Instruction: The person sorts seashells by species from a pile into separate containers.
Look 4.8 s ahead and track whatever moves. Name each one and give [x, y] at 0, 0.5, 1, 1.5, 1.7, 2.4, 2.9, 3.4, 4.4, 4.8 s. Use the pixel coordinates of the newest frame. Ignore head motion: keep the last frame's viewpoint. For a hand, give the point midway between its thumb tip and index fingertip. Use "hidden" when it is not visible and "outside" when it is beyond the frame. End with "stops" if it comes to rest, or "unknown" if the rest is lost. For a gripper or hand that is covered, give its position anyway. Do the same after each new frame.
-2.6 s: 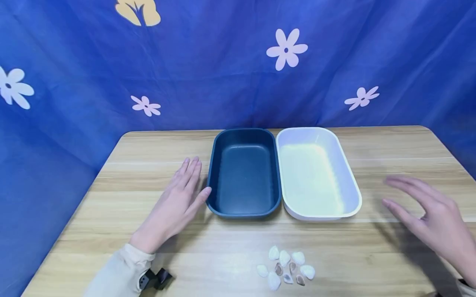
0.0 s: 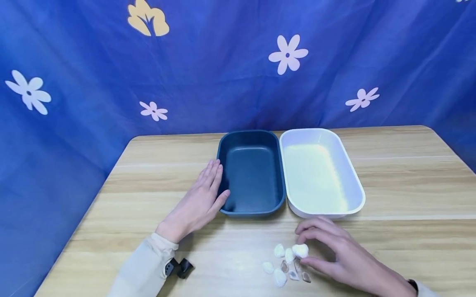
white ribbed seashell: [300, 250] [273, 227] [265, 208] [256, 193] [248, 188] [242, 191] stops
right hand: [286, 255] [259, 230] [251, 212] [242, 196] [234, 191] [228, 194] [232, 187] [268, 236] [293, 262] [296, 265]

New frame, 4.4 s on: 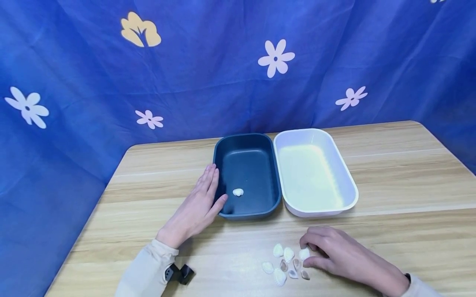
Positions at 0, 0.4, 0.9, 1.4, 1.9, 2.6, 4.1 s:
white ribbed seashell: [304, 254] [305, 256] [305, 258] [299, 255] [253, 194] [232, 149] [236, 162]
right hand: [289, 260] [292, 263] [293, 262] [285, 260] [238, 196] [218, 150] [224, 163]

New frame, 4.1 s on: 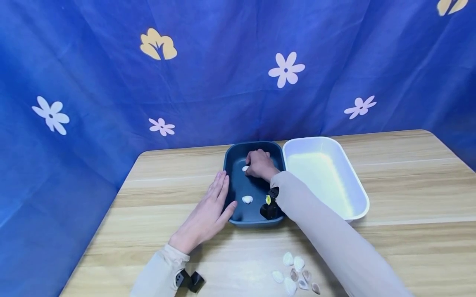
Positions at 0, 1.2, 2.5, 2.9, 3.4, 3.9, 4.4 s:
white ribbed seashell: [299, 263] [299, 263] [298, 262] [296, 261] [295, 256] [286, 246] [279, 240]
right hand: [234, 169] [287, 239] [285, 265] [283, 264] [280, 258] [272, 249] [265, 241]

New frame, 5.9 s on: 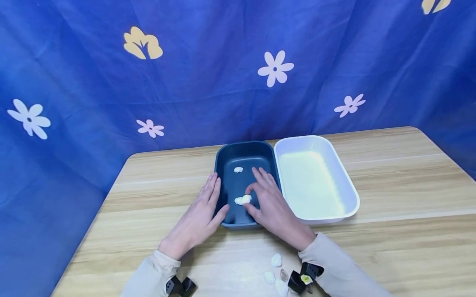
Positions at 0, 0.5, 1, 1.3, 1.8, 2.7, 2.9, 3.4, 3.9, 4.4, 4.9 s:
white ribbed seashell: [246, 199] [244, 189] [247, 194] stops
right hand: [233, 202] [231, 191] [233, 188] [232, 186] [246, 220] [261, 257] [261, 260] [263, 264] stops

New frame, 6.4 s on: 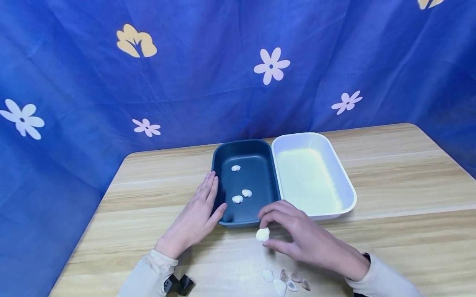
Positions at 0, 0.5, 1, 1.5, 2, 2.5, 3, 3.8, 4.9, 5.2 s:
white ribbed seashell: [263, 234] [256, 220] [254, 211] [249, 204] [247, 202] [244, 197] [244, 196] [245, 199] [250, 203] [250, 203]
right hand: [250, 238] [243, 222] [240, 214] [236, 207] [233, 205] [231, 200] [231, 198] [232, 199] [246, 212] [249, 229]

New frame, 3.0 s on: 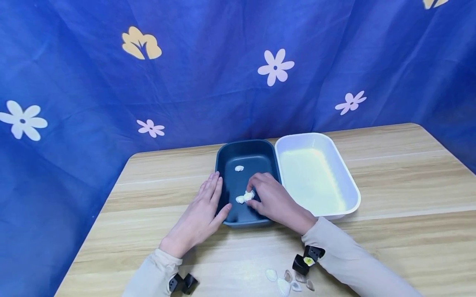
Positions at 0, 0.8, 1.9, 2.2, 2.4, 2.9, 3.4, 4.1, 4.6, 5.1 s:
right hand: [235, 199] [236, 200] [250, 212] [253, 230] [255, 238] [254, 261] [257, 273] stops

